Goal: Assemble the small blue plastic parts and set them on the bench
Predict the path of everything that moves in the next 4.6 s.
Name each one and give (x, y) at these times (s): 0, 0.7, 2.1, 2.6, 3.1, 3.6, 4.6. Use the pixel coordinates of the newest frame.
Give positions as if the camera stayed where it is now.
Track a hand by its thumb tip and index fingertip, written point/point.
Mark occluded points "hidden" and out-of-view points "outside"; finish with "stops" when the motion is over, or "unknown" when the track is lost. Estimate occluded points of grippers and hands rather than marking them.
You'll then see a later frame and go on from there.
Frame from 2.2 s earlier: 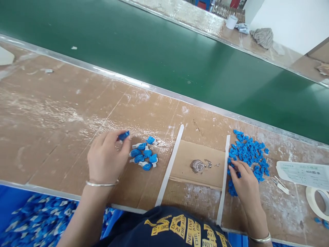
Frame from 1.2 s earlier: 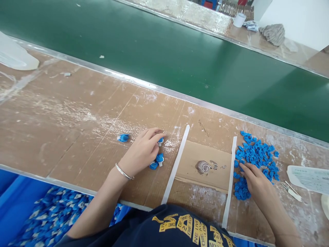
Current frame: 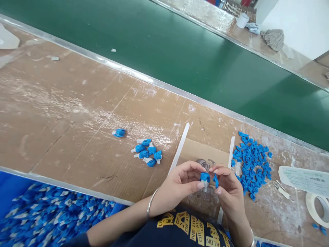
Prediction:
blue and white plastic part: (205, 178) (205, 176) (115, 127) stops
blue and white plastic part: (145, 143) (145, 143) (146, 142) (160, 150) (191, 174) (203, 182) (119, 115)
small blue plastic cap: (216, 180) (208, 178) hidden hidden hidden hidden hidden
small blue plastic cap: hidden hidden hidden (213, 171) (215, 177) (208, 183) hidden
left hand: (208, 185)/(206, 174) (208, 183)/(205, 176) (148, 144)/(150, 141) (163, 153)/(161, 143) (194, 180)/(199, 169) (207, 194)/(199, 181) (132, 132)/(137, 127)
right hand: (217, 188)/(215, 176) (207, 185)/(206, 176) (233, 174)/(231, 169) (215, 175)/(215, 165) (216, 183)/(221, 169) (210, 189)/(211, 180) (236, 161)/(234, 158)

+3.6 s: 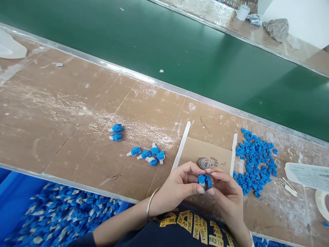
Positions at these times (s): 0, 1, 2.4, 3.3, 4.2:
blue and white plastic part: (203, 180) (121, 116) (104, 111) stops
blue and white plastic part: (155, 150) (155, 150) (198, 171) (200, 177) (124, 126)
left hand: (208, 192)/(200, 179) (134, 132)/(138, 127) (201, 174)/(200, 166) (202, 175)/(201, 170) (137, 156)/(140, 149)
right hand: (211, 187)/(212, 178) (238, 159)/(236, 155) (219, 181)/(224, 167) (208, 198)/(206, 176) (241, 148)/(236, 146)

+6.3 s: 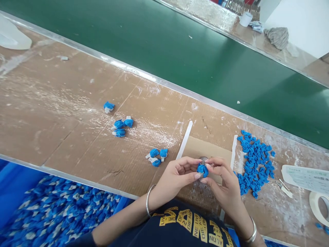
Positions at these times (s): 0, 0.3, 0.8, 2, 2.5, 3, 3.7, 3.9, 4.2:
blue and white plastic part: (202, 169) (200, 166) (146, 126) stops
blue and white plastic part: (154, 153) (154, 153) (154, 153) (180, 156) (203, 173) (199, 170) (142, 139) stops
small blue plastic cap: hidden hidden hidden (207, 164) (209, 176) hidden hidden hidden hidden
left hand: (204, 177)/(202, 164) (201, 172)/(201, 161) (146, 131)/(147, 123) (179, 160)/(181, 150) (205, 180)/(204, 166) (203, 173)/(195, 168) (147, 139)/(144, 136) (142, 140)/(144, 137) (163, 152)/(161, 146)
right hand: (204, 177)/(205, 169) (197, 188)/(207, 164) (247, 151)/(244, 148) (210, 169)/(205, 157) (212, 182)/(217, 166) (199, 188)/(201, 170) (241, 148)/(239, 145) (240, 152)/(239, 149) (240, 153)/(239, 150)

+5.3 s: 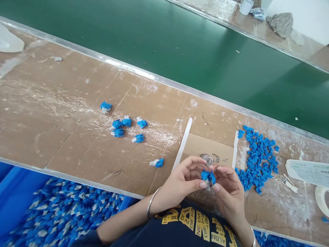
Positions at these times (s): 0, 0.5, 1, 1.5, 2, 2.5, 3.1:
blue and white plastic part: (206, 177) (207, 182) (166, 146) (148, 131) stops
blue and white plastic part: (158, 163) (158, 163) (159, 163) (161, 163) (167, 161) (167, 161) (172, 162)
left hand: (211, 187)/(207, 166) (211, 188)/(202, 175) (167, 153)/(170, 147) (159, 168)/(164, 160) (168, 164)/(171, 159) (166, 158)/(169, 154) (177, 167)/(177, 159)
right hand: (214, 184)/(218, 171) (212, 196)/(211, 182) (237, 173)/(235, 165) (240, 167)/(237, 167) (245, 162)/(238, 152) (247, 173)/(237, 157) (231, 167)/(229, 158)

